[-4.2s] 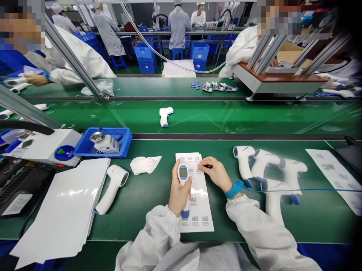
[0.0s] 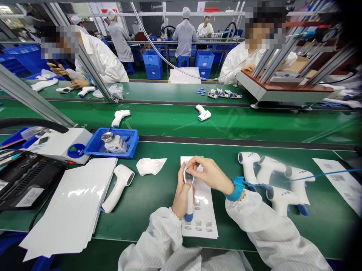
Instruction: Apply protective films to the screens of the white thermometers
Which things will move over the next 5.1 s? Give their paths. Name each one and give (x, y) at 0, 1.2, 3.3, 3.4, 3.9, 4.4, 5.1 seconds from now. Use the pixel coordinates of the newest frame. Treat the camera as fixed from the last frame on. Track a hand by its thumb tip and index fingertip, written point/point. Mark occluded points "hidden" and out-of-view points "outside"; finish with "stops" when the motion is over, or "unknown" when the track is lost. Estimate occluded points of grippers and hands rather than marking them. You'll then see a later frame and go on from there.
white and blue thermometer: (189, 191) (188, 190) (177, 102) stops
white and blue thermometer: (203, 113) (203, 113) (158, 122) (161, 140) (184, 179) (189, 189) (188, 187)
left hand: (190, 178)/(184, 165) (195, 186)/(182, 162) unknown
right hand: (189, 170)/(188, 170) (186, 165)/(184, 167) (169, 122)/(166, 116) (169, 134)/(167, 129) (197, 167)/(191, 158) (199, 173)/(195, 171) (201, 193)/(201, 195)

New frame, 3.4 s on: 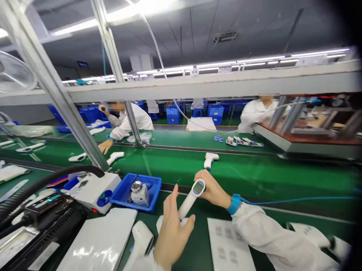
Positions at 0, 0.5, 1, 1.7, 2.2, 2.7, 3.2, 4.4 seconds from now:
white and blue thermometer: (191, 199) outside outside outside stops
small clear protective film: hidden hidden hidden outside (231, 257) stops
left hand: (189, 214)/(177, 188) (237, 252)/(212, 216) (239, 267)/(213, 233) (237, 262)/(212, 229) outside/(221, 231) outside/(223, 232) (235, 266)/(219, 233) (234, 268)/(216, 232)
right hand: (195, 188)/(194, 182) (237, 244)/(228, 228) (238, 254)/(232, 249) outside (233, 247)/(235, 253) (233, 246)/(234, 251) stops

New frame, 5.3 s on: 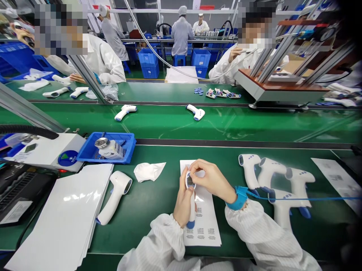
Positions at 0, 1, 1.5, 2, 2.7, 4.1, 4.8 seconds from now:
white and blue thermometer: (191, 197) (192, 197) (192, 197) (191, 197) (184, 178) (175, 119) (175, 119)
white and blue thermometer: (196, 112) (196, 112) (196, 112) (196, 112) (196, 112) (140, 113) (185, 216)
left hand: (191, 183)/(186, 168) (188, 177)/(189, 168) (190, 176)/(190, 168) (196, 183)/(189, 168) (201, 191)/(178, 159) unknown
right hand: (194, 174)/(193, 176) (196, 169)/(194, 172) (193, 178)/(194, 177) (193, 178)/(194, 171) (186, 190)/(183, 173) (155, 118)/(152, 112) (195, 179)/(190, 176)

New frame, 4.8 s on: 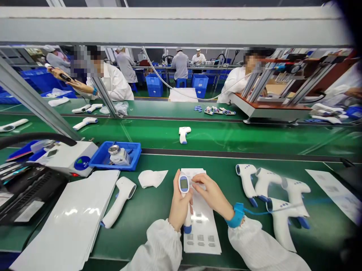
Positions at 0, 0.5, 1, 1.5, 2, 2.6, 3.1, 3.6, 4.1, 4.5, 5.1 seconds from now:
white and blue thermometer: (186, 199) (179, 187) (180, 185) (195, 200) (198, 201) (199, 201) (199, 202) (198, 202) (199, 201) stops
small clear protective film: hidden hidden (188, 184) (199, 198) (198, 189) stops
left hand: (192, 187)/(177, 171) (185, 184)/(174, 166) (186, 185)/(176, 166) (201, 193)/(188, 175) (203, 204)/(194, 177) (202, 205)/(194, 177) (199, 195)/(192, 178) (198, 195)/(192, 179) (195, 186)/(196, 179) (195, 185)/(195, 179) (198, 193)/(194, 179)
right hand: (195, 184)/(191, 181) (192, 182)/(187, 183) (189, 184)/(189, 186) (202, 200)/(203, 203) (201, 185)/(201, 187) (200, 184)/(200, 186) (199, 183)/(199, 186) (199, 183)/(199, 185) (202, 177)/(202, 180) (200, 185)/(202, 189) (199, 182)/(196, 182)

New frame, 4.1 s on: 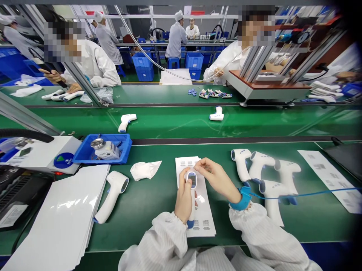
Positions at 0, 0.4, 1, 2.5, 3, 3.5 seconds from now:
white and blue thermometer: (192, 196) (192, 195) (189, 196) (159, 112) stops
white and blue thermometer: (217, 114) (217, 114) (217, 114) hidden (177, 187) (194, 196)
right hand: (196, 167)/(196, 170) (194, 175)/(197, 180) (193, 172)/(190, 173) unknown

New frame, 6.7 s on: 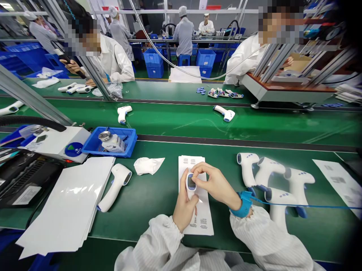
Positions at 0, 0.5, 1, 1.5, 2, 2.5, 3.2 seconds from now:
white and blue thermometer: (192, 193) (191, 193) (191, 194) (191, 195) (191, 195) (186, 178) (183, 190)
small clear protective film: (192, 181) (191, 181) (191, 182) (191, 182) (191, 181) (192, 180) (195, 174)
left hand: (197, 195)/(187, 169) (195, 190)/(186, 170) (192, 186)/(186, 171) (192, 186)/(186, 171) (187, 177)/(188, 171) (188, 180)/(186, 166) (184, 173)/(181, 160)
right hand: (196, 178)/(196, 180) (195, 176)/(194, 179) (196, 176)/(194, 178) (195, 177)/(194, 178) (193, 173)/(193, 174) (196, 178)/(199, 183) (197, 168)/(201, 164)

